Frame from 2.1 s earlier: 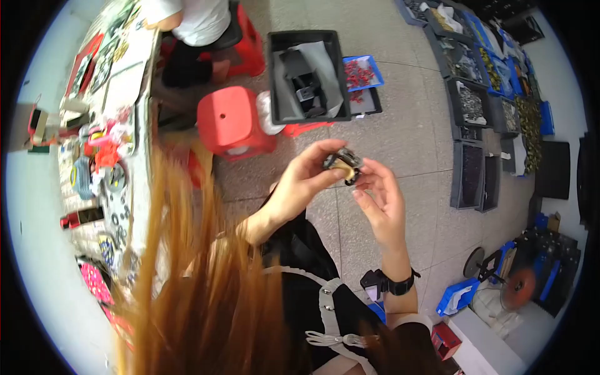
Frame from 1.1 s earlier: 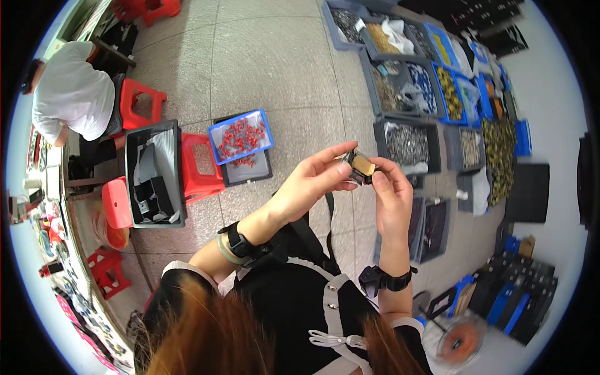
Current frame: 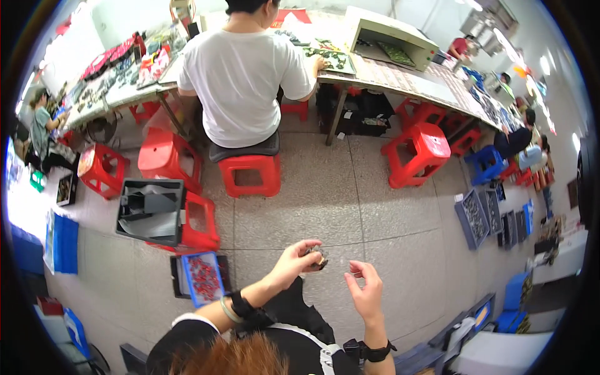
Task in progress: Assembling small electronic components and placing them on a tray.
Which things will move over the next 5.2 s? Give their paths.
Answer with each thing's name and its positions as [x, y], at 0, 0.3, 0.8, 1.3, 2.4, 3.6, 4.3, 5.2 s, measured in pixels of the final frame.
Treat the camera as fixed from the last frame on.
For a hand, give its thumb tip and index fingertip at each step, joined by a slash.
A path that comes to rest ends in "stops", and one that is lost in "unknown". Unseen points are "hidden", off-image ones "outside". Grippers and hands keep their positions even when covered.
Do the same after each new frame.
small black toy car chassis with tan plate: [316, 259] [369, 134] [343, 55] [333, 48] [324, 48] [334, 46] [329, 45] [323, 45]
small black toy car chassis with tan plate: hidden hidden hidden hidden hidden [318, 20] [318, 20] [315, 34]
left hand: [319, 254]/[321, 244] [370, 129]/[369, 128] [343, 52]/[340, 55] [335, 47]/[329, 48] [327, 46]/[319, 48] [336, 44]/[330, 46] [332, 44]/[326, 45] [325, 44]/[318, 45]
right hand: [347, 275]/[352, 263] [400, 160]/[400, 156] [360, 54]/[360, 52] [345, 52]/[343, 49] [336, 49]/[331, 46] [326, 39]/[323, 36] [322, 45]/[316, 41] [320, 46]/[318, 45]

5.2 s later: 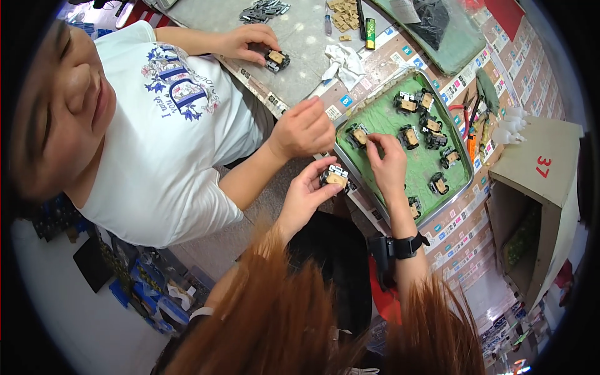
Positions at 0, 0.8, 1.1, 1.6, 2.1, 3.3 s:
small black toy car chassis with tan plate: [336, 178] [337, 161] [320, 153] [324, 166] [317, 171] [311, 182]
left hand: [340, 187]/[336, 161] [339, 167]/[336, 145] [317, 156]/[318, 138] [317, 159]/[322, 146] [314, 168]/[314, 153] [308, 180]/[308, 164]
right hand: [368, 147]/[373, 137] [371, 175]/[365, 163] [356, 170]/[352, 149] [335, 182]/[340, 161] [337, 177]/[338, 162] [337, 69]/[329, 59]

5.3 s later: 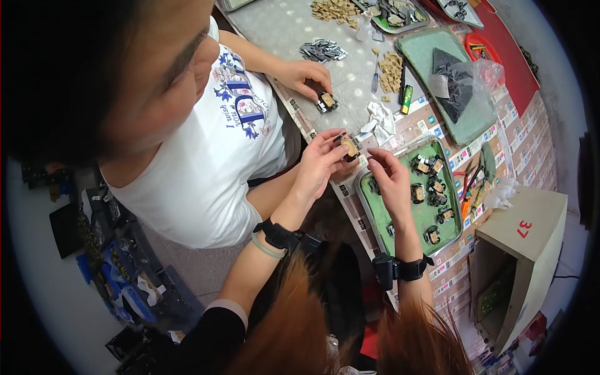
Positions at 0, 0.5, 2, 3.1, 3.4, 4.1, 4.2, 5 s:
small black toy car chassis with tan plate: [348, 147] [348, 145] [351, 155] [339, 165] [336, 166] [348, 164] [347, 165] [337, 176]
left hand: [344, 146]/[342, 132] [345, 141]/[346, 129] [346, 155]/[345, 142] [334, 164]/[335, 153] [330, 164]/[332, 154] [341, 162]/[343, 151] [340, 163]/[342, 152] [333, 173]/[335, 164]
right hand: [374, 161]/[372, 151] [377, 153]/[373, 141] [354, 170]/[361, 156] [353, 106]/[342, 100] [344, 110]/[336, 104] [361, 159]/[357, 152] [360, 159]/[357, 151] [347, 106]/[333, 102]

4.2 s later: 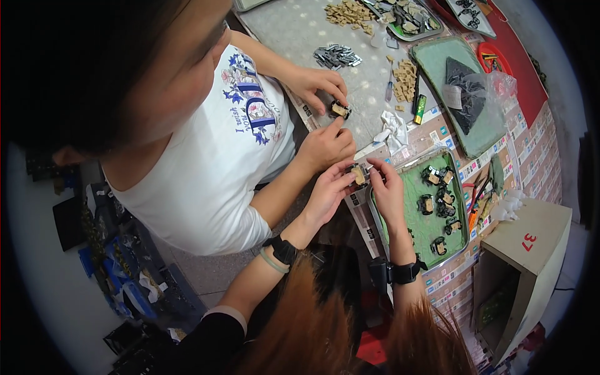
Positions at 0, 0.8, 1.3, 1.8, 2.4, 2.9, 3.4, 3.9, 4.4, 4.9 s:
small black toy car chassis with tan plate: [359, 175] [348, 186] [350, 190] [340, 189] [336, 189] [328, 188] [333, 197] [361, 173] [377, 139] [349, 94]
left hand: [352, 174]/[354, 162] [345, 184]/[347, 174] [345, 189]/[346, 177] [336, 188]/[338, 177] [333, 189]/[335, 178] [327, 188]/[329, 177] [330, 197]/[332, 184] [354, 172]/[354, 162] [366, 139]/[363, 129] [354, 123]/[340, 110]
right hand: [372, 170]/[369, 162] [360, 115]/[346, 110] [356, 114]/[344, 109] [359, 115]/[348, 111] [335, 112]/[345, 114] [341, 108]/[349, 107] [348, 117]/[357, 116] [431, 189]/[432, 183] [420, 234]/[420, 230] [444, 232]/[446, 227]

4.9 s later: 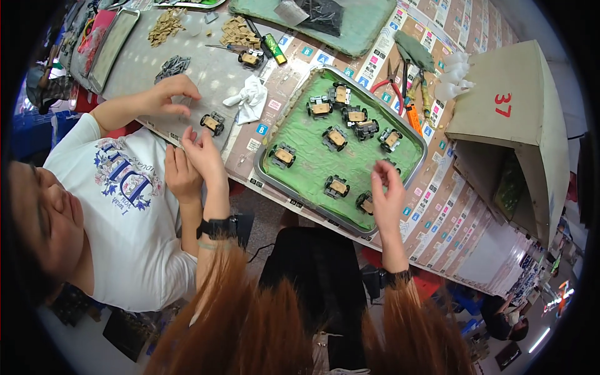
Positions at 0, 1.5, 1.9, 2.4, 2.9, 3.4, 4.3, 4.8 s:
small black toy car chassis with tan plate: [354, 116] [301, 145] [228, 135] [201, 106] stops
small black toy car chassis with tan plate: [320, 108] [320, 108] [320, 108] [313, 104] [301, 144] [328, 175] hidden hidden
small black toy car chassis with tan plate: [340, 94] [340, 94] [340, 94] [340, 94] [340, 94] [341, 93] [365, 171] [359, 173]
left hand: [206, 130]/[191, 127] [291, 141]/[295, 135] [228, 137]/[221, 137] [228, 141]/[215, 139] [307, 135]/[306, 125] [334, 178]/[325, 161] [339, 155]/[323, 131] [355, 154]/[338, 127]
right hand: [376, 173]/[378, 164] [316, 164]/[314, 114] [326, 124]/[342, 109] [306, 116]/[328, 97] [306, 161]/[319, 131] [339, 105]/[347, 101] [358, 181]/[364, 182] [390, 152]/[409, 143]

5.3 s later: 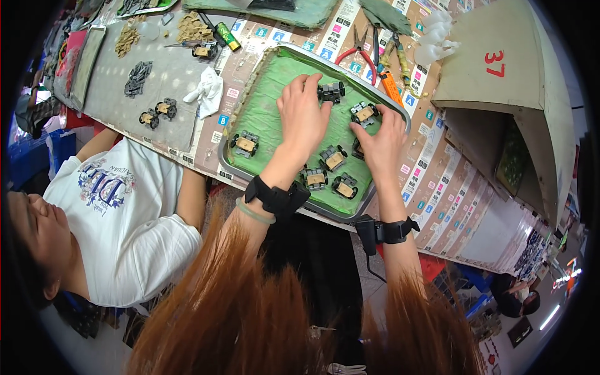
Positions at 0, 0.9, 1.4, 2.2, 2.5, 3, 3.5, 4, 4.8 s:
small black toy car chassis with tan plate: [365, 113] [345, 192] [177, 128] [190, 81] stops
small black toy car chassis: [330, 93] [330, 93] [330, 93] [335, 141] [340, 149] [344, 153] [405, 180] [399, 182] [383, 183]
small black toy car chassis with tan plate: [359, 149] [359, 149] [359, 149] [359, 149] [359, 149] [359, 149] [359, 149] [359, 149] [358, 129]
left hand: [328, 103]/[318, 76] [285, 182]/[281, 163] [186, 125]/[172, 123] [310, 160]/[309, 137] [316, 167]/[317, 143] [315, 168]/[320, 146] [286, 142]/[274, 117] [355, 156]/[361, 133] [355, 149]/[342, 136]
right hand: [355, 127]/[379, 107] [334, 204]/[359, 180] [325, 188]/[341, 166] [320, 166]/[345, 123] [327, 175]/[355, 134] [329, 177]/[361, 137] [393, 195]/[412, 166] [390, 194]/[409, 169] [392, 169]/[390, 163]

